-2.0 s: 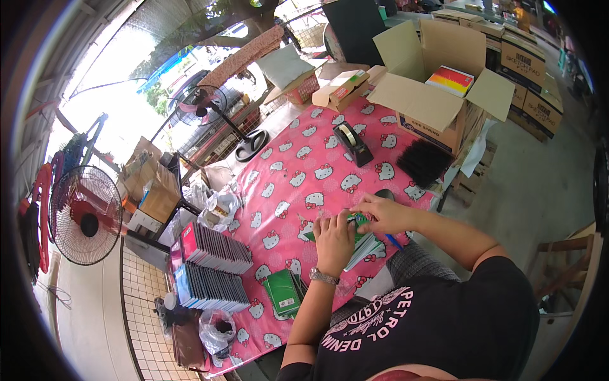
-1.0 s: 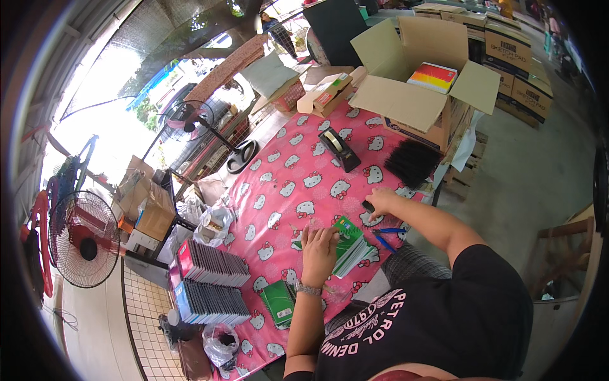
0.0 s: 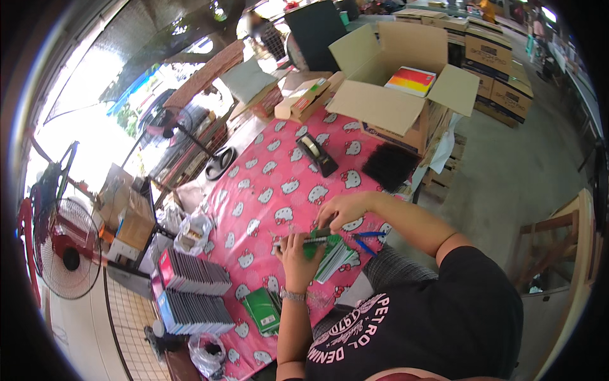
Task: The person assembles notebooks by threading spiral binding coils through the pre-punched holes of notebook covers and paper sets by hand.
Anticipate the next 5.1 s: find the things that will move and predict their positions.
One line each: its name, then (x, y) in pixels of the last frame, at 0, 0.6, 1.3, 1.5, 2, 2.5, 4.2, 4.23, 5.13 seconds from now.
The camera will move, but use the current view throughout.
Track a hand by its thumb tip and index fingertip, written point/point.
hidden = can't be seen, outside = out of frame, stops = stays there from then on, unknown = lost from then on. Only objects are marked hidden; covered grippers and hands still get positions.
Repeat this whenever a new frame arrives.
dark green rubber pad: (322, 231) (308, 235) (293, 232) (300, 225) (346, 203) stops
blue-handled pliers: (364, 240) (364, 240) (364, 240) (364, 240) (362, 243) (357, 227) (355, 228) (355, 232) (363, 240)
green notebook: (315, 246) (312, 247) (304, 241) (302, 241) (304, 228) (305, 230) (257, 301) (256, 308) (258, 310)
left hand: (323, 246)/(308, 238) (317, 245)/(302, 236) (298, 248)/(291, 240) (294, 248)/(288, 241) (285, 239)/(288, 240) (285, 242)/(286, 242) (252, 312)/(248, 308) (254, 316)/(249, 314) (327, 254)/(327, 245)
right hand: (334, 232)/(318, 230) (323, 228)/(308, 228) (306, 231)/(295, 231) (309, 227)/(303, 222) (361, 253)/(360, 231) (355, 234)/(356, 215) (356, 234)/(354, 221) (356, 236)/(355, 224) (375, 179)/(376, 177)

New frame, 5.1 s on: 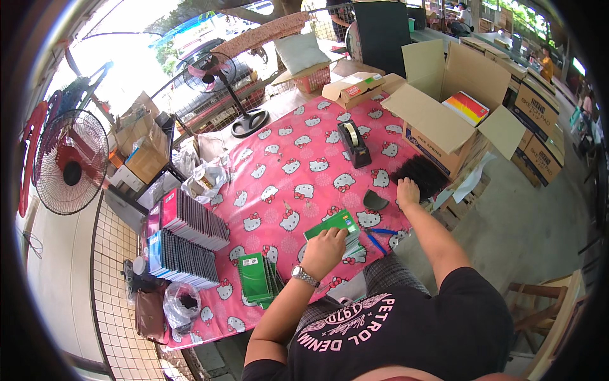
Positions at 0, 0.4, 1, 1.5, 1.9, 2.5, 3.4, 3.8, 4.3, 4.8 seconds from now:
dark green rubber pad: (375, 201) (375, 201) (375, 201) (375, 201) (375, 201) (375, 201) (375, 201) (361, 205) (357, 209) (349, 217)
green notebook: (332, 229) (336, 229) (332, 228) (331, 228) (331, 228) (331, 229) (333, 228) (337, 225) (344, 225) (340, 231)
black spiral coil: hidden (396, 173) (348, 208) (349, 216) (348, 214) (346, 215) hidden hidden hidden hidden
left hand: (340, 241)/(342, 232) (336, 222)/(330, 215) (349, 215)/(338, 213) (351, 221)/(341, 217) (351, 221)/(339, 217) (349, 222)/(340, 216) (339, 225)/(335, 219) (337, 225)/(336, 220) (338, 227)/(333, 218) (338, 232)/(327, 222)
right hand: (401, 185)/(402, 184) (399, 175)/(397, 169) (355, 213)/(346, 206) (359, 218)/(348, 214) (359, 213)/(351, 210) (352, 214)/(351, 214) (343, 210)/(338, 199) (363, 215)/(360, 201) (357, 203)/(363, 193) (355, 217)/(337, 214)

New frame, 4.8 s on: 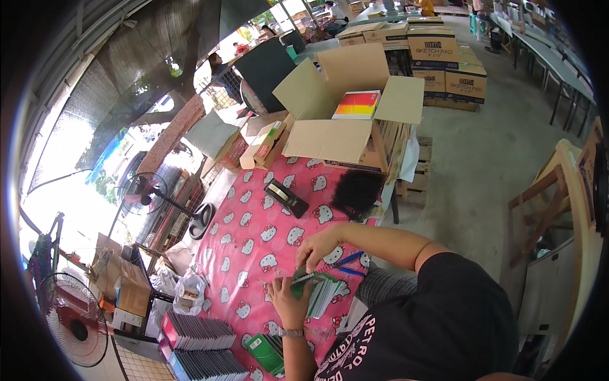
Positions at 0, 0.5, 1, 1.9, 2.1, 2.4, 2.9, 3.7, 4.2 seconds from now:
dark green rubber pad: (302, 272) (288, 268) (281, 281) (329, 238) stops
blue-handled pliers: (347, 265) (347, 265) (347, 265) (308, 288) (296, 295) (307, 300) (348, 268) stops
green notebook: (303, 286) (298, 283) (294, 285) (288, 273) (289, 272) (282, 276) (263, 356) (266, 351) (266, 351)
black spiral coil: hidden hidden hidden hidden hidden hidden hidden (328, 207) (297, 270)
left hand: (307, 284)/(293, 282) (290, 293)/(282, 287) (288, 293)/(280, 287) (281, 284)/(278, 283) (283, 286)/(281, 284) (280, 296)/(274, 291) (254, 340)/(247, 332) (293, 289)/(291, 277) (296, 280)/(291, 276)
right hand: (309, 268)/(295, 273) (295, 272)/(281, 275) (288, 274)/(279, 276) (312, 290)/(300, 275) (303, 298)/(290, 285) (301, 297)/(295, 295) (341, 257)/(336, 248) (332, 216)/(325, 211) (306, 269)/(296, 267)

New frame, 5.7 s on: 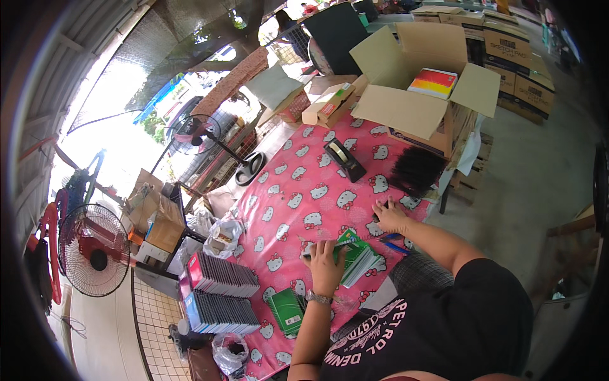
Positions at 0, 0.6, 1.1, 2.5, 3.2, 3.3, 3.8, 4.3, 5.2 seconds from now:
dark green rubber pad: (377, 218) (344, 234) (344, 237) (372, 212) stops
blue-handled pliers: (392, 243) (392, 243) (392, 243) (388, 243) (326, 265) (329, 266) (362, 242) (381, 243) (388, 247)
green notebook: (341, 251) (341, 253) (340, 254) (332, 241) (332, 236) (333, 238) (329, 244) (292, 270) (260, 314)
left hand: (345, 252)/(336, 244) (348, 253)/(336, 244) (343, 252)/(332, 245) (318, 246)/(314, 244) (320, 252)/(318, 249) (319, 255)/(317, 252) (314, 260)/(312, 257) (279, 283)/(275, 277) (237, 319)/(237, 314)
right hand: (376, 226)/(369, 207) (358, 237)/(342, 235) (356, 234)/(340, 235) (391, 245)/(391, 229) (340, 266)/(333, 246) (338, 267)/(334, 251) (358, 246)/(358, 231) (384, 248)/(380, 234) (384, 231)/(380, 223)

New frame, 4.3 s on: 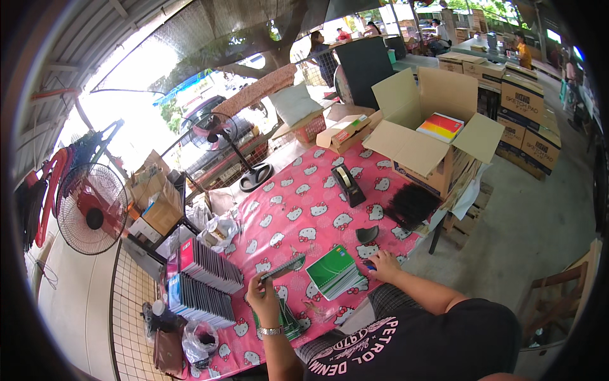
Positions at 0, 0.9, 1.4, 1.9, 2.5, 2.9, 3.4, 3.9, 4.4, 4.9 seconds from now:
green notebook: (283, 270) (244, 303) (261, 312) stops
black spiral coil: hidden hidden hidden hidden (392, 211) (366, 229) (335, 251) (332, 257) (331, 254) hidden
left hand: (268, 280)/(265, 274) (220, 304)/(221, 299) (242, 293)/(244, 291) (252, 329)/(245, 324) (339, 277)/(341, 268) (325, 266)/(323, 259) (330, 266)/(330, 259) (329, 266)/(330, 259) (332, 264)/(330, 256) (335, 268)/(332, 261)
right hand: (370, 272)/(369, 258) (373, 255)/(371, 247) (299, 309)/(294, 305) (367, 219)/(367, 214) (392, 218)/(392, 213) (367, 232)/(366, 225) (345, 256)/(338, 249) (348, 255)/(336, 254) (344, 265)/(337, 255) (347, 242)/(343, 229)

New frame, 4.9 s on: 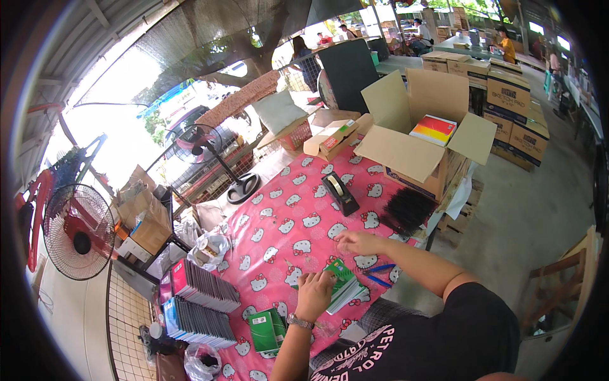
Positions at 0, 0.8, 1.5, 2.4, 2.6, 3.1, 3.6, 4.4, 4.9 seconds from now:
dark green rubber pad: (351, 242) (335, 237) (333, 265) (364, 248) stops
blue-handled pliers: (378, 274) (378, 274) (378, 274) (378, 274) (368, 280) (320, 289) (329, 295) (375, 270) (375, 270)
green notebook: (334, 277) (330, 278) (330, 285) (329, 272) (323, 271) (325, 266) (307, 270) (280, 319) (270, 321)
left hand: (335, 282)/(331, 275) (330, 282)/(319, 274) (324, 286)/(315, 278) (309, 278)/(307, 274) (301, 279)/(301, 280) (309, 275)/(306, 271) (293, 289)/(288, 282) (259, 324)/(260, 322) (265, 318)/(261, 315)
right hand: (344, 254)/(338, 241) (338, 245)/(332, 239) (342, 270)/(324, 269) (361, 258)/(362, 242) (370, 283)/(369, 263) (337, 294)/(330, 271) (335, 290)/(329, 282) (284, 326)/(285, 320) (272, 327)/(277, 318)

